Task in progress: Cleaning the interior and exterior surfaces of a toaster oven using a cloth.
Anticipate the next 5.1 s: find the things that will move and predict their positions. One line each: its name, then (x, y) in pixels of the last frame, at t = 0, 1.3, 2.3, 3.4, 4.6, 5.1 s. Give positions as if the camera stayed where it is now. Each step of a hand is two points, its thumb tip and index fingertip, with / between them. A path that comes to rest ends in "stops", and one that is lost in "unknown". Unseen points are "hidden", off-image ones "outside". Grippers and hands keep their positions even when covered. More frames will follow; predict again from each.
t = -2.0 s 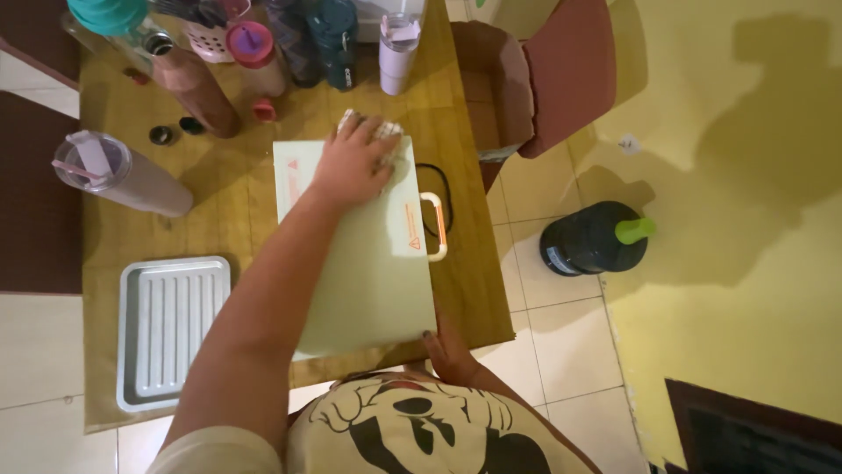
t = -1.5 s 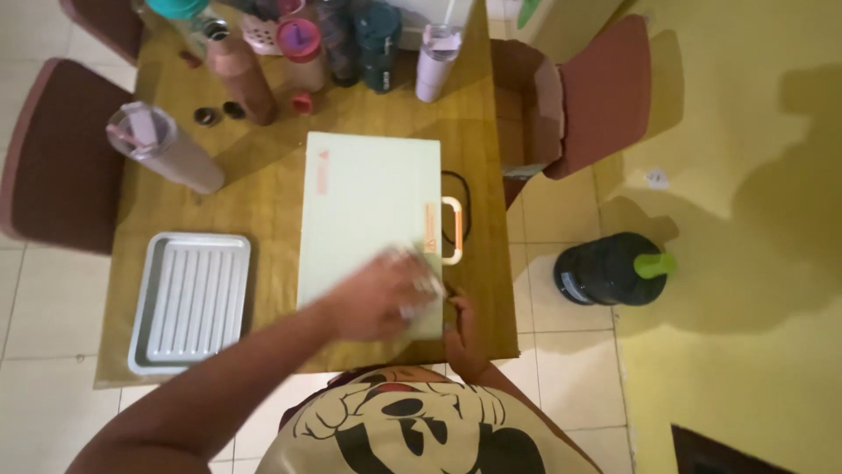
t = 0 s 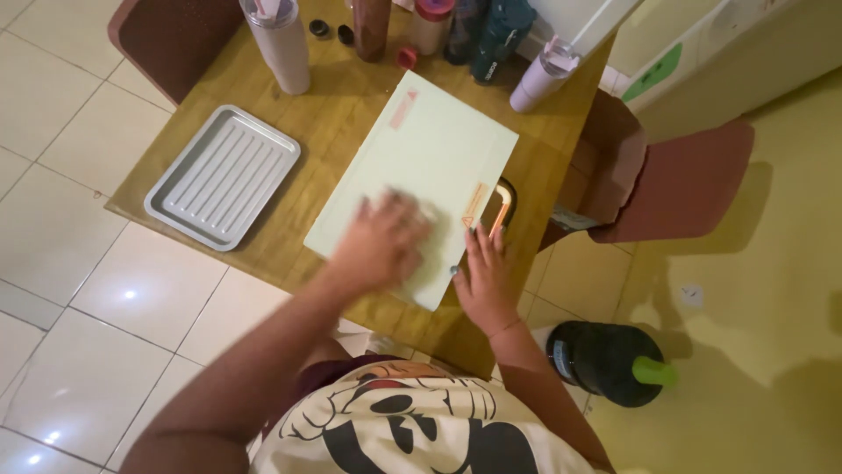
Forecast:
checkered cleaning cloth: (410, 217) (475, 167) (322, 261) (402, 310) (411, 318) (375, 298)
left hand: (414, 256)/(429, 218) (473, 205)/(487, 174) (369, 293)/(347, 271) (380, 286)/(400, 272) (374, 286)/(396, 272) (339, 273)/(367, 255)
right hand: (459, 266)/(468, 228) (438, 288)/(432, 254) (394, 244)/(388, 200) stops

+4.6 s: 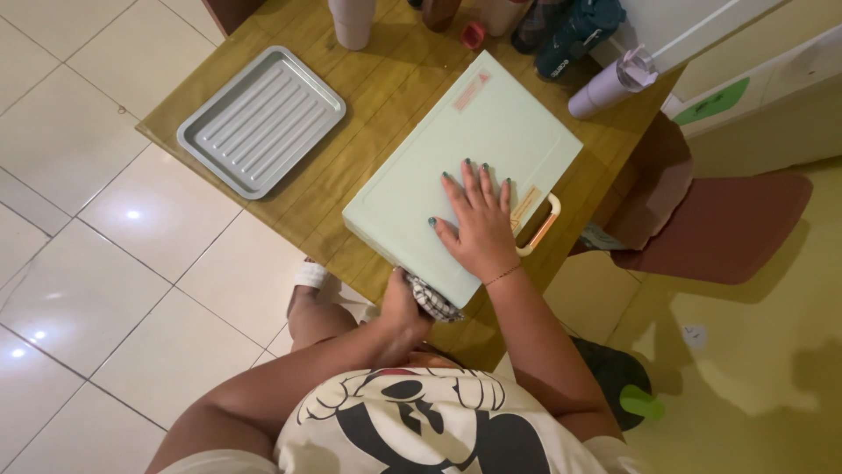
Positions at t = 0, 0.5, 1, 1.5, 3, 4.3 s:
checkered cleaning cloth: (432, 299) (404, 272) (357, 212) (424, 228) (378, 258) (381, 155)
left hand: (401, 259)/(425, 250) (373, 238)/(404, 227) (355, 225)/(336, 192) (415, 271)/(431, 248) (357, 226)/(386, 213) (371, 144)/(394, 139)
right hand: (438, 221)/(447, 176) (442, 221)/(449, 177) (444, 223)/(452, 180) (454, 218)/(452, 180) (452, 217)/(459, 183) (338, 191)/(392, 144)

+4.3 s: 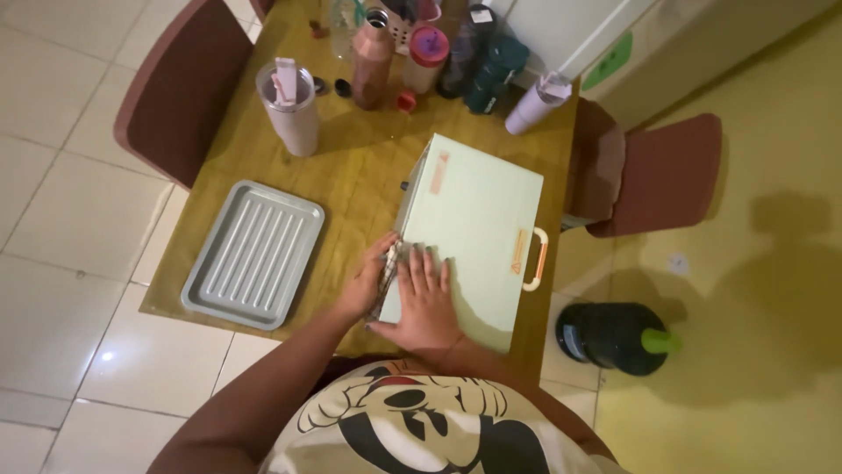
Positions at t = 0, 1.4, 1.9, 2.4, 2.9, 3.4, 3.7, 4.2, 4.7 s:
checkered cleaning cloth: (391, 261) (398, 234) (413, 174) (394, 241) (402, 223) (393, 238) (406, 231) (401, 247) (389, 266)
left hand: (379, 256)/(395, 240) (398, 247)/(405, 219) (403, 196)/(410, 163) (394, 257)/(399, 228) (397, 228)/(404, 206) (395, 240)/(398, 225) (397, 259)/(411, 225) (397, 242)/(404, 217) (390, 255)/(395, 236)
right hand: (374, 319)/(404, 257) (415, 257)/(428, 220) (420, 254)/(429, 222) stops

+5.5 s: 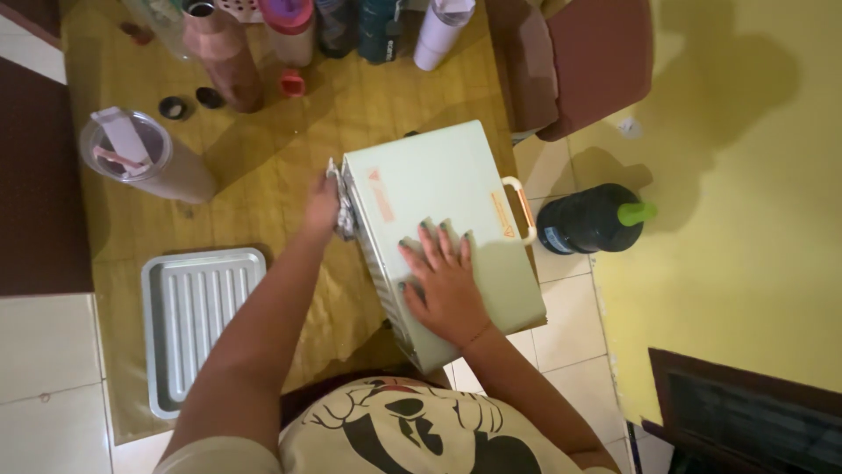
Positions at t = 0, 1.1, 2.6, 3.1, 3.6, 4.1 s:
checkered cleaning cloth: (342, 203) (340, 212) (338, 176) (338, 181) (337, 170) (355, 217)
left hand: (334, 176)/(336, 169) (336, 194)/(341, 189) (330, 189)/(332, 183) (334, 191)/(337, 183) (348, 210)/(351, 201) (366, 254)/(367, 244)

